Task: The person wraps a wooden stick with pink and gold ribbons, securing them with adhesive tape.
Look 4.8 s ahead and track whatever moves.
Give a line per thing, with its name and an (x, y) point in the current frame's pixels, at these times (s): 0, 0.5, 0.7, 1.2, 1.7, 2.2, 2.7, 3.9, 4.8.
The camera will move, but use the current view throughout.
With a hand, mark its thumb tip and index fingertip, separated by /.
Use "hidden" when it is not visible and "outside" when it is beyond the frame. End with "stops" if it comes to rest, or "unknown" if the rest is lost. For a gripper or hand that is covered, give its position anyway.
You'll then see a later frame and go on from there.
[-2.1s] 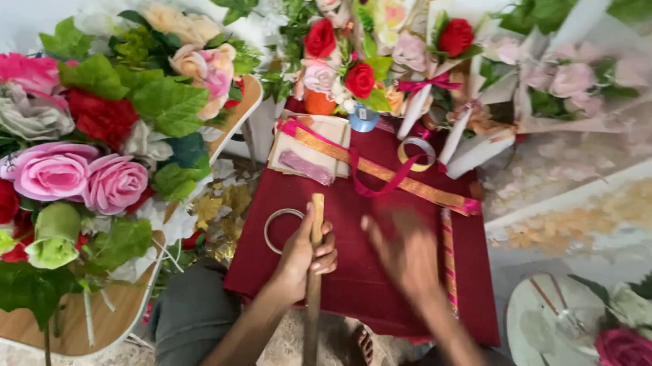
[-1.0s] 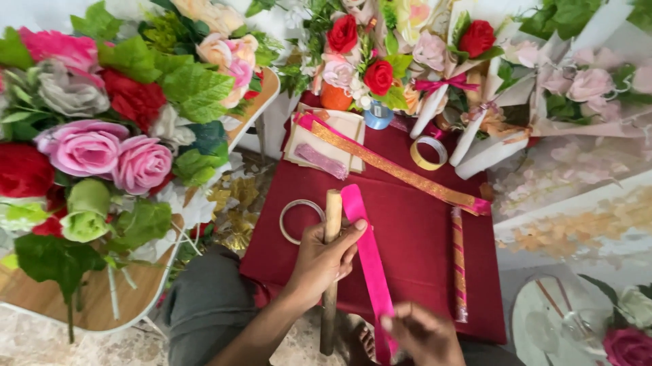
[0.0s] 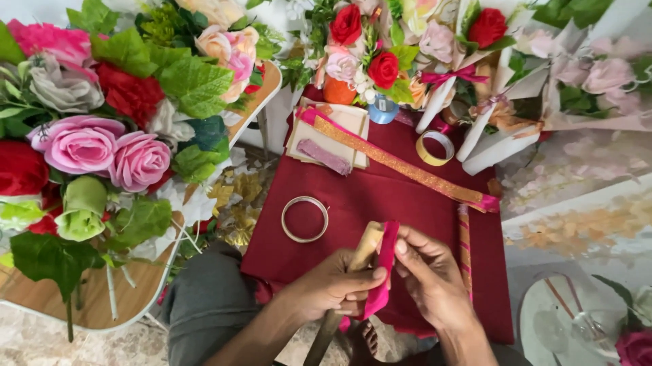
wooden stick: (343, 297) (348, 296) (339, 284) (339, 281) (353, 298) (356, 299) (353, 300) (354, 301) (345, 287)
pink satin ribbon: (381, 283) (395, 286) (383, 288) (380, 293) (401, 290) (402, 287) (398, 287) (394, 288) (372, 281)
left hand: (387, 277)/(365, 291) (398, 281)/(390, 283) (391, 266)/(387, 250) (386, 255)/(389, 259) (382, 245)/(382, 273) (388, 255)/(394, 279) (389, 255)/(406, 240) (397, 260)/(375, 291) (376, 256)/(385, 256)
right hand: (396, 247)/(385, 228) (402, 253)/(406, 248) (406, 259)/(414, 257) (391, 266)/(392, 257) (400, 266)/(403, 260) (402, 261)/(406, 259) (400, 260)/(407, 262) (401, 268)/(400, 253) outside

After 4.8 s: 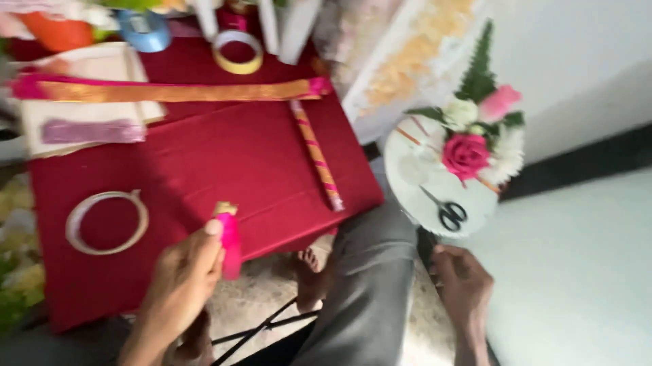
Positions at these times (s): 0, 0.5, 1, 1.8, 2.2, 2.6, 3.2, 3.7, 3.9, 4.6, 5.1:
wooden stick: (201, 272) (218, 275) (213, 287) (180, 263) (171, 272) (173, 276) (176, 277) (177, 278) (176, 279) (164, 277) (166, 274)
pink satin ribbon: (230, 247) (248, 250) (251, 250) (253, 231) (245, 235) (247, 236) (249, 237) (251, 238) (249, 238) (234, 238) (239, 234)
left hand: (214, 223)/(237, 211) (232, 231)/(211, 277) (238, 236)/(236, 260) (225, 228)/(249, 198) (213, 240)/(245, 199) (218, 239)/(246, 201) (219, 241)/(251, 202) (221, 243)/(246, 212) (223, 240)/(250, 203) (225, 210)/(217, 250) (230, 221)/(233, 218)
right hand: (439, 253)/(435, 248) (460, 261)/(460, 248) (470, 250)/(465, 247) (255, 194)/(249, 196) (249, 206)/(255, 200) (254, 209)/(259, 205) (252, 212)/(257, 208) (244, 220)/(250, 213) (248, 219)/(251, 212) (232, 195)/(227, 202) (231, 198)/(240, 201)

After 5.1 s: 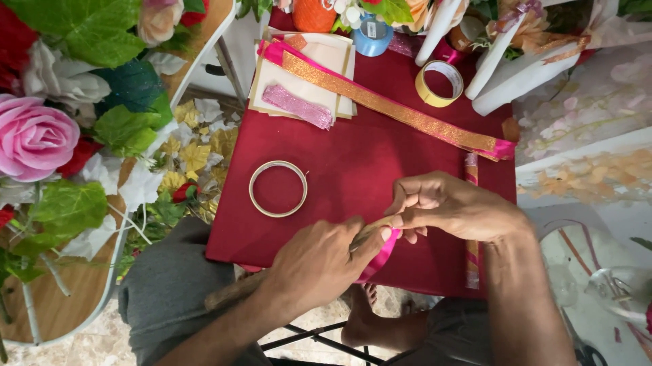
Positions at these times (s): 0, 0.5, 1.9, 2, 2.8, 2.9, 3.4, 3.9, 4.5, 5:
wooden stick: (305, 260) (306, 262) (332, 254) (335, 253) (341, 257) (341, 257) (342, 261) (346, 265) (364, 248) (354, 249)
pink satin ribbon: (379, 257) (381, 255) (367, 253) (373, 253) (396, 245) (397, 244) (397, 244) (401, 247) (414, 245) (409, 246)
left hand: (381, 242)/(375, 236) (386, 236)/(356, 248) (370, 186)/(362, 234) (368, 187)/(363, 232) (363, 177)/(357, 234) (363, 177)/(357, 234) (361, 176)/(355, 236) (367, 183)/(356, 244) (386, 197)/(373, 251) (378, 186)/(361, 241)
right hand: (396, 224)/(401, 230) (395, 220)/(394, 228) (373, 206)/(369, 211) (378, 204)/(373, 209) (380, 211)/(379, 221) (380, 211)/(379, 221) (381, 213)/(380, 218) (382, 218)/(377, 218) (396, 209)/(388, 206) (391, 210)/(384, 214)

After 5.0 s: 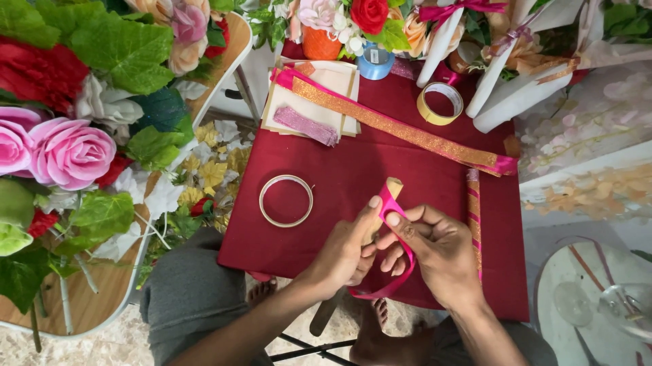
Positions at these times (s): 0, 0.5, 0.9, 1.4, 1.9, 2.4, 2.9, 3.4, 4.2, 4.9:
wooden stick: (356, 256) (355, 255) (353, 254) (354, 255) (360, 259) (366, 265) (365, 257) (362, 253) (370, 263) (393, 234)
pink satin ribbon: (409, 254) (409, 254) (399, 252) (408, 254) (414, 255) (417, 257) (412, 256) (409, 254) (414, 255) (429, 234)
left hand: (377, 197)/(363, 249) (370, 192)/(359, 246) (372, 193)/(360, 249) (370, 192)/(357, 246) (374, 196)/(360, 251) (380, 200)/(371, 261) (381, 205)/(371, 257) (373, 194)/(366, 248) (382, 200)/(366, 256) (407, 191)/(394, 243)
right hand: (391, 219)/(385, 223) (391, 222)/(401, 231) (388, 224)/(386, 231) (391, 223)/(389, 231) (393, 223)/(394, 233) (397, 228)/(389, 227) (394, 224)/(392, 224) (394, 224)/(389, 234) (396, 227)/(385, 223) (418, 208)/(411, 203)

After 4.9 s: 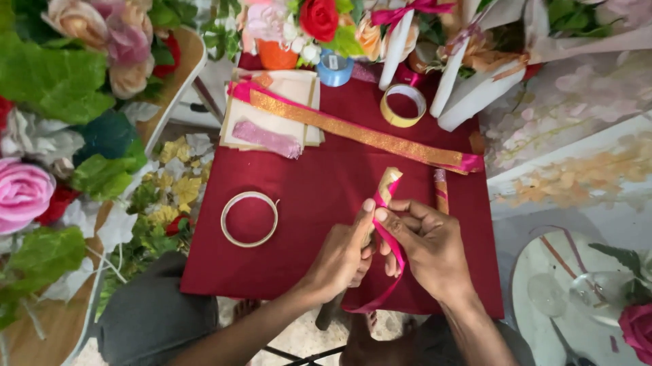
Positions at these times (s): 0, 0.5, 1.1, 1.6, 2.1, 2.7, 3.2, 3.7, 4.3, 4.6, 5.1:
wooden stick: (359, 248) (349, 250) (350, 255) (358, 248) (349, 241) (349, 242) (352, 244) (353, 253) (359, 238) (351, 232) (355, 237)
left hand: (369, 203)/(361, 257) (353, 196)/(347, 250) (356, 201)/(357, 263) (363, 205)/(360, 269) (352, 201)/(347, 256) (351, 198)/(347, 252) (354, 199)/(348, 256) (358, 197)/(348, 260) (364, 214)/(358, 258) (349, 204)/(348, 251) (353, 196)/(349, 254)
right hand: (381, 219)/(376, 214) (373, 224)/(371, 235) (373, 228)/(373, 234) (378, 226)/(370, 224) (371, 228)/(365, 231) (374, 225)/(372, 236) (373, 226)/(370, 236) (368, 228)/(361, 225) (372, 223)/(370, 219) (372, 224)/(369, 227) (371, 223)/(370, 231)

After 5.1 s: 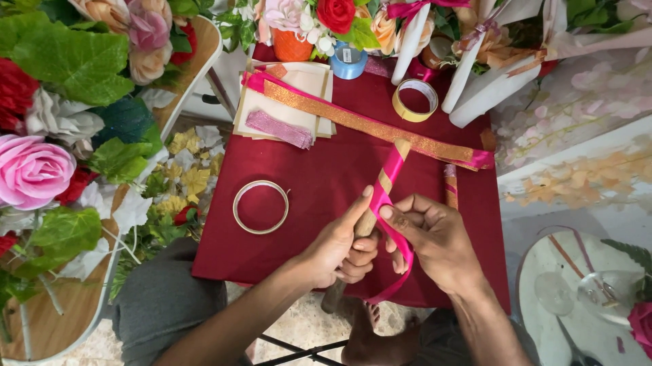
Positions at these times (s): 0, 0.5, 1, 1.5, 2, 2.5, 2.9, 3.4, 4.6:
wooden stick: (366, 226) (368, 232) (377, 222) (370, 216) (370, 217) (373, 223) (382, 215) (374, 215) (377, 221)
left hand: (366, 185)/(359, 242) (367, 195)/(352, 250) (368, 214)/(371, 252) (369, 192)/(365, 246) (369, 188)/(361, 244) (371, 190)/(362, 248) (380, 199)/(374, 255) (373, 197)/(366, 252) (371, 199)/(352, 257)
right hand: (382, 212)/(381, 220) (383, 218)/(379, 209) (388, 212)/(385, 209) (382, 209)/(380, 212) (383, 210)/(382, 218) (382, 215)/(381, 213) (389, 212)/(385, 210) (384, 212)/(380, 211) (386, 227)/(371, 217)

